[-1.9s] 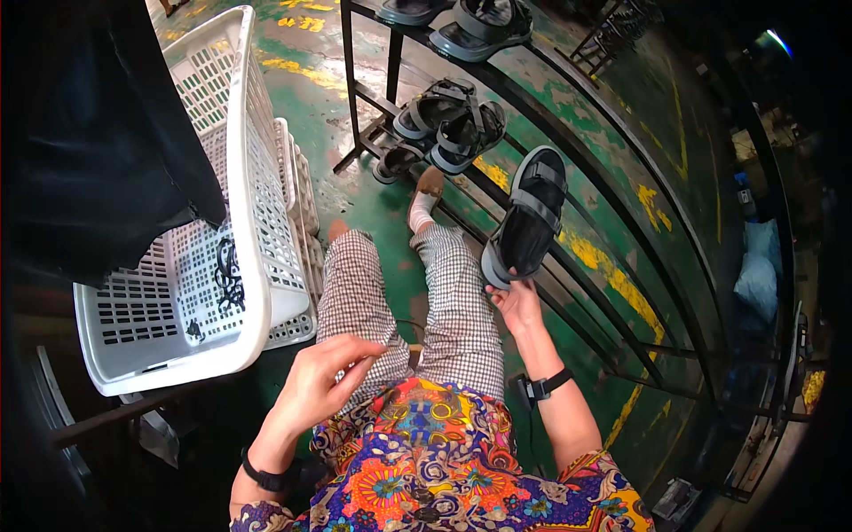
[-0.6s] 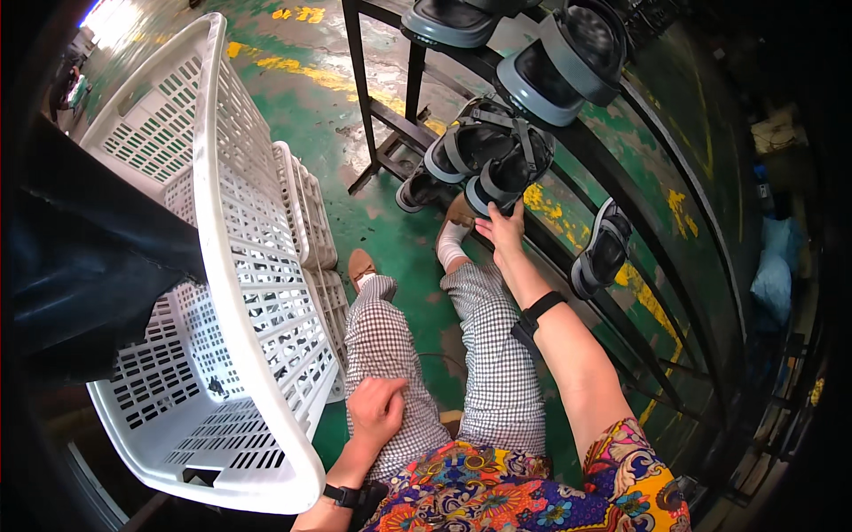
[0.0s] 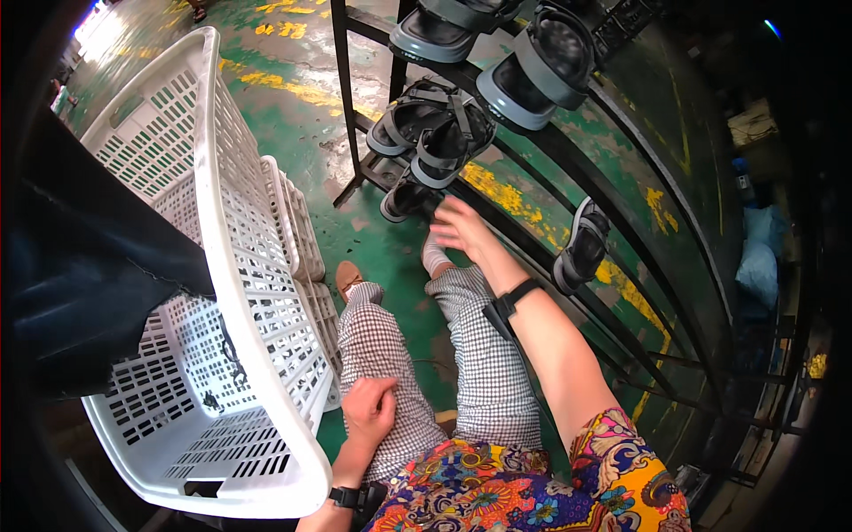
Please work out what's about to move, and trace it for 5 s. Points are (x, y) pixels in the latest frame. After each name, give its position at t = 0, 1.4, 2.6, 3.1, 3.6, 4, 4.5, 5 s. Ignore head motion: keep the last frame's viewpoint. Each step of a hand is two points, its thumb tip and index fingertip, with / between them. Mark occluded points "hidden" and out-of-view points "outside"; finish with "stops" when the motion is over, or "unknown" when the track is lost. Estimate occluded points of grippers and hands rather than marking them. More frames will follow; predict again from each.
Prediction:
black and grey sandal: (583, 246) (560, 232) (557, 226) stops
black and grey sandal: hidden hidden (186, 339) (186, 339) (186, 339) (193, 329) (177, 364) (361, 464)
right hand: (442, 211)/(452, 198) (530, 253)/(543, 254) unknown

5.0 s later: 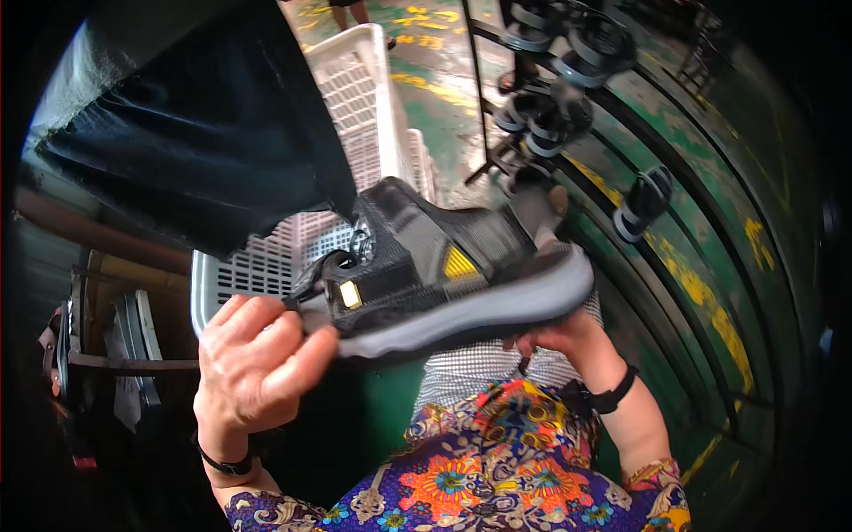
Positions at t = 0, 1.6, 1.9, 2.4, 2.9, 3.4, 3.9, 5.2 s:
black and grey sandal: (439, 277) (533, 344) stops
left hand: (318, 360)/(333, 337) (496, 334)/(510, 299) (483, 377)/(498, 361) (494, 357)/(503, 343) (514, 363)/(520, 352) (511, 366)/(527, 354) (514, 364)/(521, 355) (506, 351)/(513, 343)
right hand: (539, 285)/(509, 281) (573, 391)/(573, 340) (569, 357)/(562, 324) (542, 364)/(539, 337) (531, 371)/(531, 346) (526, 372)/(528, 326) (549, 391)/(561, 344) (566, 381)/(568, 351)

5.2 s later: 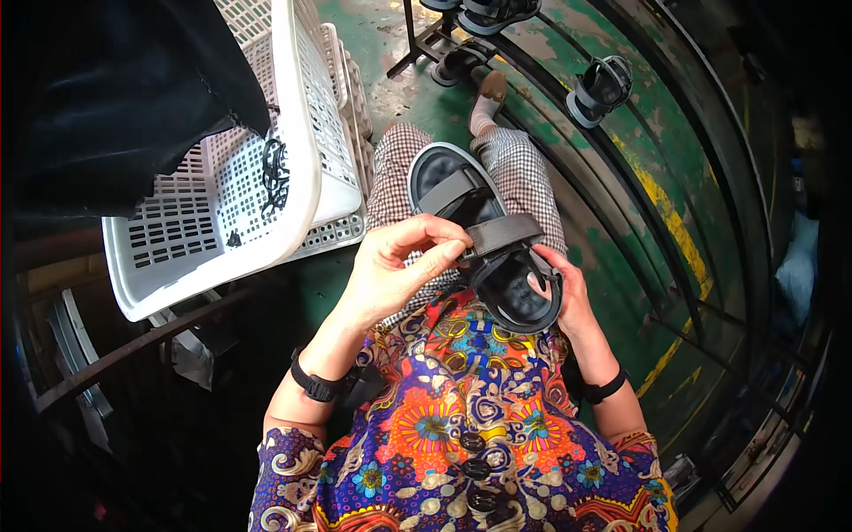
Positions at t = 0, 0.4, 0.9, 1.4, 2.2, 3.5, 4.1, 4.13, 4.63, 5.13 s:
black and grey sandal: (485, 237) (493, 233) (526, 211) (561, 212) (535, 194) (526, 213) (516, 230) (516, 230) (514, 231) (528, 231)
metal pliers with dark red handles: hidden hidden hidden hidden hidden (507, 256) (507, 275) (507, 276) (501, 274) (511, 267)
left hand: (455, 253)/(463, 241) (475, 255)/(478, 246) (252, 226)/(262, 215) (278, 186)/(278, 187) (252, 206)/(260, 204) (467, 291)/(492, 274) (479, 295)/(474, 271) (478, 295)/(473, 270) (479, 283)/(467, 258) (494, 275)/(480, 247)
right hand: (530, 284)/(527, 248) (528, 273)/(527, 244) (561, 245)/(556, 232) (586, 253)/(583, 239) (555, 244)/(559, 225) (543, 271)/(544, 241) (530, 288)/(540, 255) (530, 287)/(541, 255) (528, 287)/(541, 255) (535, 285)/(551, 254)

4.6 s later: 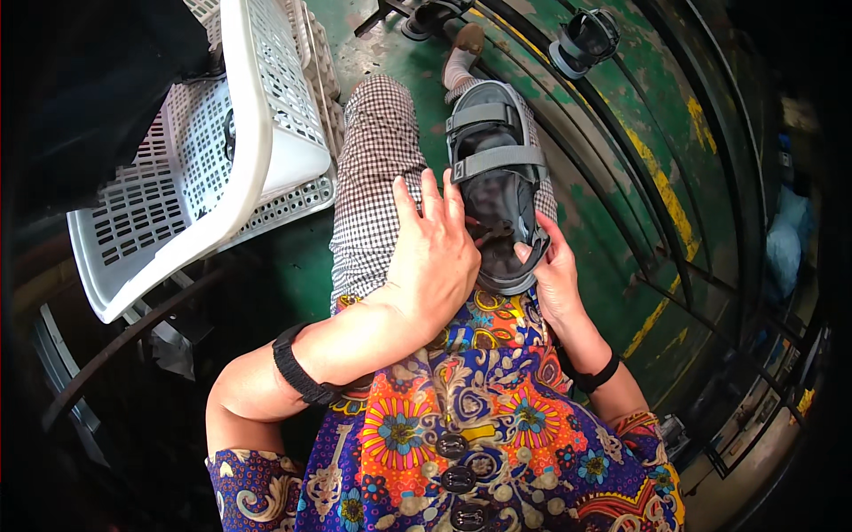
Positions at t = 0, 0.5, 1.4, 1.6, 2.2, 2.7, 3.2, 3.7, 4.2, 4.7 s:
black and grey sandal: (497, 186) (512, 185) (496, 195) (498, 193) (507, 189) (505, 192) (504, 192) (517, 192) stops
metal pliers with dark red handles: (485, 234) (495, 226) (492, 252) (491, 258) (490, 233) (495, 239) (485, 241) (484, 263) (503, 239) (505, 240)
left hand: (460, 245)/(444, 217) (476, 235)/(459, 204) (459, 258)/(450, 252) (466, 279)/(458, 274) (466, 245)/(453, 230) (462, 253)/(453, 249) (462, 256)/(453, 250) (456, 279)/(454, 266) (483, 267)/(473, 246) (482, 266)/(471, 253)

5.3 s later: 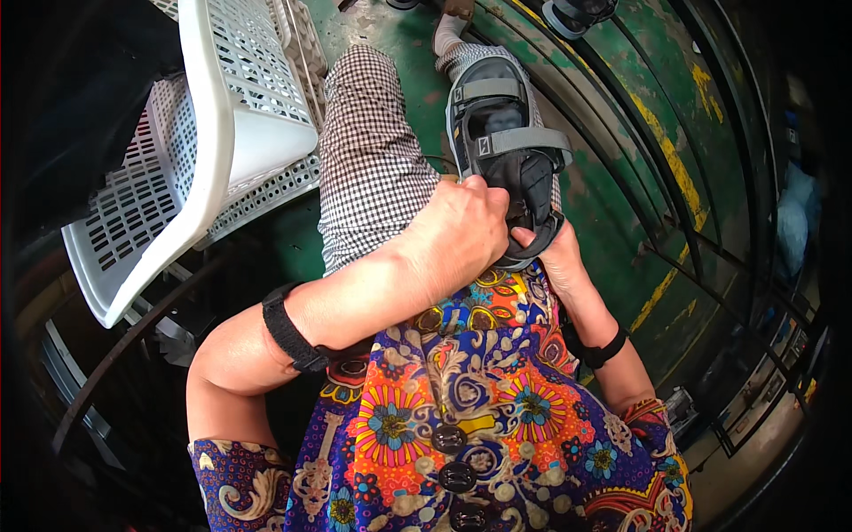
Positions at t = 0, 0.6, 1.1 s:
metal pliers with dark red handles: (511, 221) (510, 242) (503, 217)
left hand: (470, 236)/(461, 230) (488, 260)/(473, 251) (478, 232)/(467, 211)

